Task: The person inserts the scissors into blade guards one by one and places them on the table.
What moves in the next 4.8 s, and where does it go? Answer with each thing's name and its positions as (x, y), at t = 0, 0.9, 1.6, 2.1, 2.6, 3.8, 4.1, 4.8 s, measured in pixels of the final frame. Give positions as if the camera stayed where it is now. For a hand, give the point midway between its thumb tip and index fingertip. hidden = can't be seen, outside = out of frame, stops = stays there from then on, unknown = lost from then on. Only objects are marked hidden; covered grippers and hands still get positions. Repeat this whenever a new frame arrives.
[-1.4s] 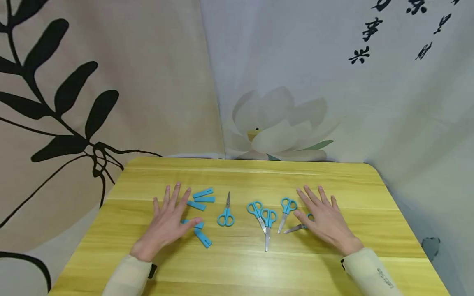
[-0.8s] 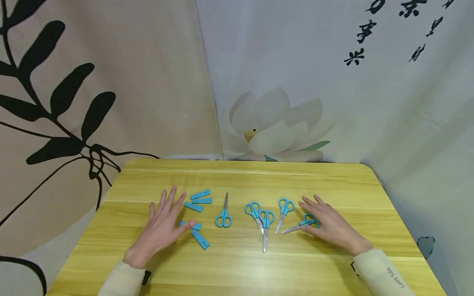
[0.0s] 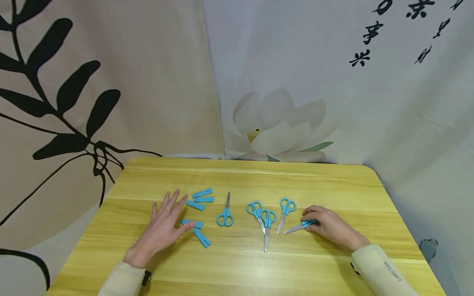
blue-handled scissors: (302, 226) (304, 218) (299, 219) (296, 219) (291, 218) (268, 219) (264, 221) (260, 221)
blue blade guard: (193, 224) (193, 224) (193, 224) (193, 224) (194, 220) (226, 218) (230, 220) (231, 221)
left hand: (186, 210) (188, 220) (192, 224) (192, 225) (193, 221) (222, 219) (226, 221) (228, 222)
right hand: (299, 225) (300, 219) (295, 220) (293, 219) (287, 219) (267, 222) (263, 224) (259, 223)

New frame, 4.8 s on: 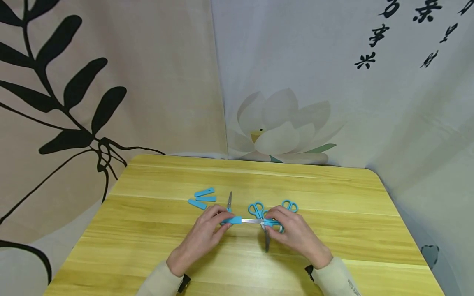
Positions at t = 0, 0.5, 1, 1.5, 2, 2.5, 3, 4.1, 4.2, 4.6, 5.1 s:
right hand: (261, 224) (257, 223) (254, 223) (253, 224) stops

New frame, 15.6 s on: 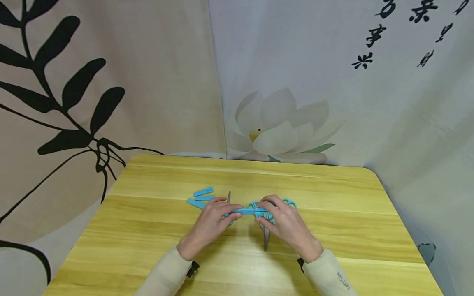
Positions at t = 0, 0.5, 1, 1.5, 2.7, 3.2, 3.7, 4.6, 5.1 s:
blue-handled scissors: (256, 211) (253, 215) (254, 214) (252, 212) (255, 213) (261, 212) (294, 208) (316, 201) (314, 204)
blue blade guard: (244, 211) (243, 214) (243, 213) (244, 212) (245, 213) (249, 213) (283, 208) (306, 201) (304, 203)
left hand: (238, 212) (236, 214) (236, 214) (238, 212) (241, 215) (244, 213) (226, 208) (210, 208) (204, 210)
right hand: (252, 213) (250, 215) (249, 216) (248, 214) (251, 216) (259, 215) (292, 210) (313, 203) (310, 205)

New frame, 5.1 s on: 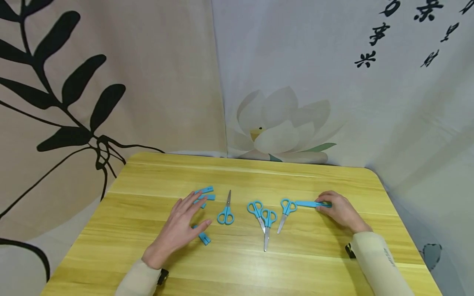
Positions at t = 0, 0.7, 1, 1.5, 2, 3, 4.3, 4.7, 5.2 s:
blue blade guard: (203, 237) (203, 237) (203, 237) (203, 237) (202, 237) (203, 232) (207, 230) (209, 229) (215, 225)
blue-handled scissors: (285, 214) (285, 214) (285, 214) (285, 214) (285, 214) (282, 218) (286, 222) (288, 224) (289, 219)
left hand: (204, 209) (198, 213) (198, 219) (201, 235) (201, 238) (201, 233) (205, 231) (207, 231) (213, 226)
right hand: (311, 205) (312, 199) (312, 198) (298, 206) (292, 208) (280, 212) (283, 222) stops

